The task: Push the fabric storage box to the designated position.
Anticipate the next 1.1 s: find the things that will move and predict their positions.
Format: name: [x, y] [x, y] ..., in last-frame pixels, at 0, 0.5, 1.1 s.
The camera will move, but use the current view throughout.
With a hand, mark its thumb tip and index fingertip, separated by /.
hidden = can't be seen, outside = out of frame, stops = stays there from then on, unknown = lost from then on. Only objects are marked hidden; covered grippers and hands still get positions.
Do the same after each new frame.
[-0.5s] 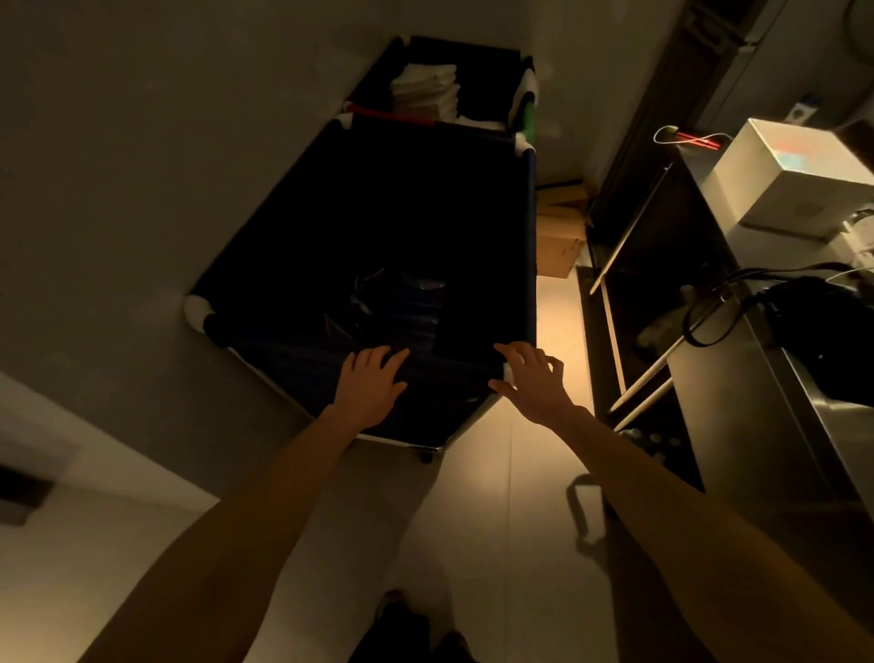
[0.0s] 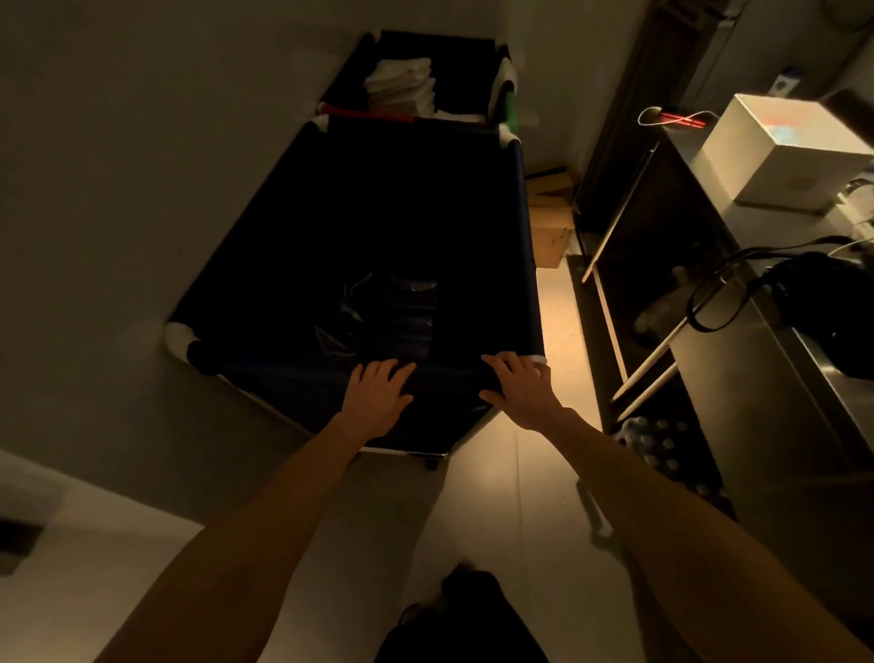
left hand: [410, 391]/[409, 357] [415, 378]/[410, 357] [424, 386]/[416, 377]
right hand: [482, 389]/[488, 356] [464, 378]/[471, 362] [462, 371]/[476, 373]

